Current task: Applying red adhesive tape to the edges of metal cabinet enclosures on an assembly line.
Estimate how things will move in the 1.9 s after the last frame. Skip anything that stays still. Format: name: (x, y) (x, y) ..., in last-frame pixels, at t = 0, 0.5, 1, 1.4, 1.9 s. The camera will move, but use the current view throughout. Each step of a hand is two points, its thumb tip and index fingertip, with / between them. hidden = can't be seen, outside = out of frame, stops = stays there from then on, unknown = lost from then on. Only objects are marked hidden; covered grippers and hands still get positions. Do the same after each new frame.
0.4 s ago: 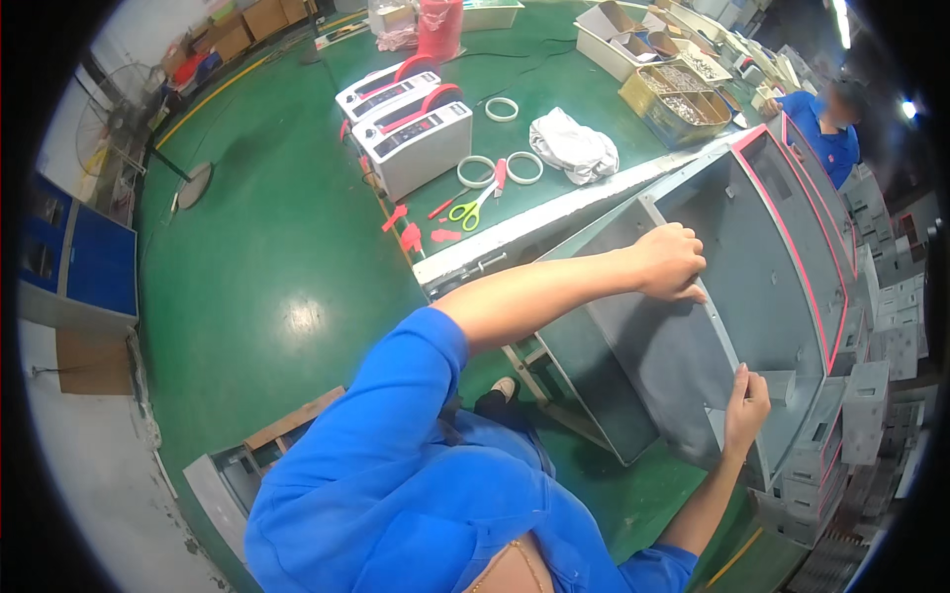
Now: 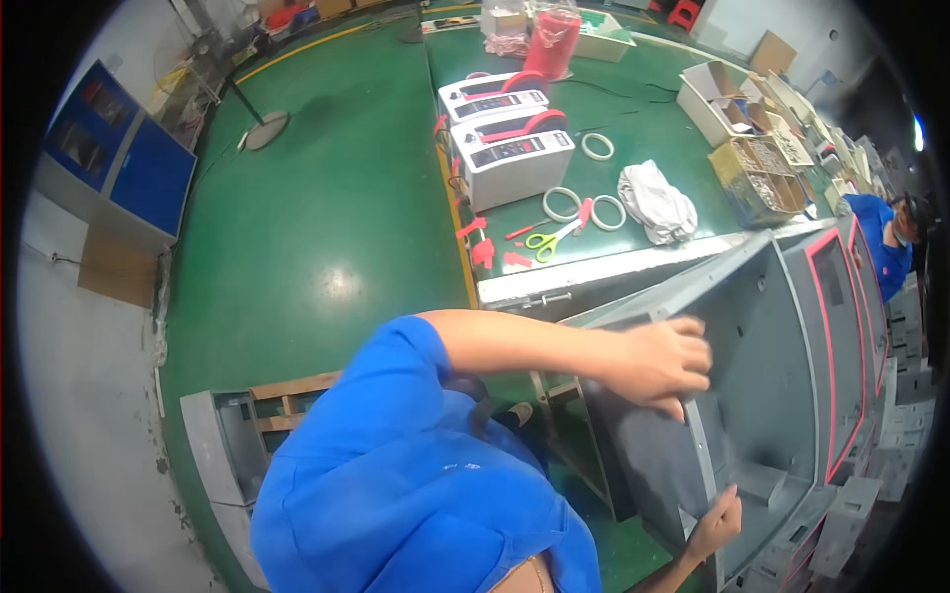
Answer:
strip of red adhesive tape: (441, 127) (450, 133) (411, 206) (461, 320) (653, 490)
left hand: (679, 402)/(684, 371) (440, 133)/(438, 132) (395, 218)/(390, 221) (450, 315)/(465, 315) (557, 293)/(556, 292)
right hand: (732, 491)/(718, 506) (521, 392)/(526, 380) (448, 360)/(458, 351) (480, 328)/(486, 330) outside

